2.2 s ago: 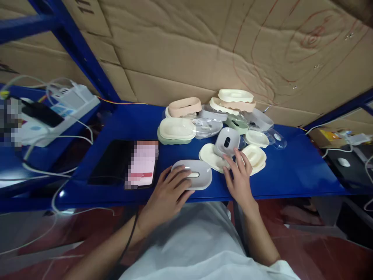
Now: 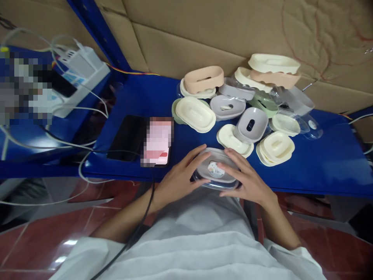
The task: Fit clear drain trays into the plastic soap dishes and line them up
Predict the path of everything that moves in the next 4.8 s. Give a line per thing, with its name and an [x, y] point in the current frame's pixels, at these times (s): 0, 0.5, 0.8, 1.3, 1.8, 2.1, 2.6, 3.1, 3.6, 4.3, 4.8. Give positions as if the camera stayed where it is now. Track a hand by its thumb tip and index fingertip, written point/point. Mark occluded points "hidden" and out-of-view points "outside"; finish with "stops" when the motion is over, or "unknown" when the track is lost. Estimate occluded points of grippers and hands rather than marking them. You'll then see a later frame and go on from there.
gray soap dish: [217, 170] [219, 168] [219, 166] [221, 167] [223, 167] [223, 166] [327, 165] [314, 155] stops
clear plastic tray: [216, 168] [219, 166] [219, 164] [221, 165] [223, 165] [223, 164] [330, 161] [316, 152] stops
cream oval soap dish base: [234, 142] [234, 142] [234, 142] [234, 142] [234, 142] [234, 142] [238, 144] [218, 162] stops
gray soap dish: [252, 125] [252, 125] [252, 125] [252, 125] [252, 125] [252, 125] [252, 125] [252, 125] [242, 145] [216, 160] [219, 163]
left hand: [208, 180]/[213, 153] [208, 179]/[212, 149] [210, 183]/[212, 150] [211, 182]/[216, 153] [211, 182]/[218, 155] [211, 182]/[219, 157] [226, 169]/[233, 152] [206, 174]/[213, 170] [205, 172]/[213, 159] [207, 173]/[212, 164] [206, 172]/[210, 166]
right hand: [220, 194]/[216, 165] [222, 184]/[222, 164] [223, 182]/[226, 160] [225, 186]/[233, 165] [227, 186]/[235, 166] [227, 185]/[235, 164] [306, 173]/[346, 168] [286, 159]/[300, 146] [248, 165]/[244, 154] [233, 171]/[229, 158] [244, 138]/[253, 126]

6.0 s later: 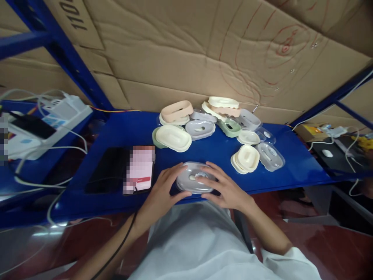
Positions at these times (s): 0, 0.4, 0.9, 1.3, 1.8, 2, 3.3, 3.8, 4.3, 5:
gray soap dish: [195, 179] [197, 180] [294, 158] [288, 155] stops
clear plastic tray: [196, 177] [198, 177] [295, 155] [289, 153] stops
cream oval soap dish base: [248, 157] [248, 157] [248, 157] [248, 157] [218, 161] [191, 175] hidden [195, 173] stops
cream oval soap dish base: [243, 162] [243, 162] [243, 162] [243, 162] [208, 165] [233, 149] stops
gray soap dish: [200, 129] [200, 129] [200, 129] [200, 129] [200, 129] [200, 129] [196, 172] [196, 175] stops
clear plastic tray: hidden hidden hidden hidden hidden hidden hidden hidden [238, 123] [196, 169]
left hand: [188, 190]/[187, 167] [189, 191]/[186, 166] [188, 188]/[192, 175] [188, 188]/[193, 179] [187, 190]/[194, 175] [188, 189]/[194, 184] [188, 188]/[190, 171] [186, 187]/[192, 174] [189, 188]/[193, 175] [189, 187]/[188, 164]
right hand: [203, 196]/[196, 180] [202, 197]/[196, 181] [288, 158]/[298, 153] [258, 165]/[261, 155] [224, 184]/[214, 180] [211, 187]/[202, 180] [195, 192]/[184, 181] [230, 132]/[229, 126] [244, 119]/[244, 117] [208, 192]/[208, 172]

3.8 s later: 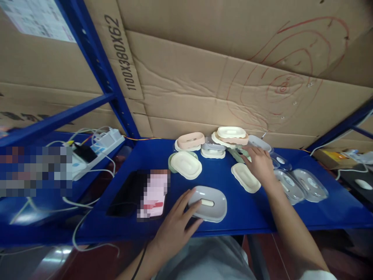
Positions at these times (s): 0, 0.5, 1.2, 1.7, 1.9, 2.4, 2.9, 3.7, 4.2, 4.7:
cream oval soap dish base: [246, 177] [246, 177] [246, 177] [246, 177] [246, 177] [246, 177] [246, 177] [246, 177] [218, 191] [210, 205]
gray soap dish: [208, 205] [210, 205] [209, 205] [208, 208] [210, 206] [209, 205] [257, 192] [325, 192] stops
clear plastic tray: hidden [249, 151] [209, 198] [207, 204] [209, 203] [208, 201] [258, 188] [326, 189] stops
left hand: [198, 218]/[204, 204] [200, 219]/[206, 205] [200, 218]/[201, 192] [199, 219]/[200, 199] [201, 219]/[201, 199] [200, 218]/[202, 195] [200, 219]/[201, 194] [202, 220]/[205, 209] [201, 220]/[207, 201] [202, 220]/[205, 214]
right hand: [242, 160]/[241, 154] [255, 147]/[255, 146] [220, 227]/[220, 202] [221, 223]/[212, 214] [218, 224]/[212, 208] [217, 225]/[210, 205] [263, 210]/[273, 192] [342, 196]/[355, 182] [234, 187]/[227, 179] [208, 182]/[204, 169]

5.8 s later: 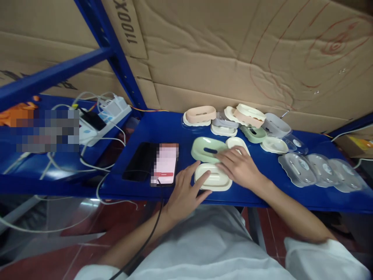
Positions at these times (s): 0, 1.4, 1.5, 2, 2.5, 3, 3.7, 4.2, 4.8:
cream oval soap dish base: [238, 147] [236, 151] [233, 154] stops
green soap dish: [209, 150] [215, 177] [216, 177] stops
green soap dish: [254, 133] [254, 133] [254, 133] [254, 133] [254, 133] [251, 134] [263, 177] stops
clear plastic tray: hidden hidden hidden hidden hidden hidden [266, 127] [212, 187] [219, 177]
left hand: [208, 190]/[210, 174] [207, 188]/[212, 178] [207, 188]/[210, 172] [207, 189]/[211, 181] [208, 189]/[212, 182] [208, 189]/[212, 182] [208, 189]/[211, 181] [208, 188]/[207, 166] [208, 189]/[208, 166]
right hand: [216, 164]/[212, 158] [233, 162]/[233, 152] [235, 169]/[231, 159] [240, 165]/[235, 157] [262, 134]/[261, 127] [257, 129]/[259, 126] [269, 125]/[264, 116] [222, 196]/[215, 183] [218, 193]/[225, 167]

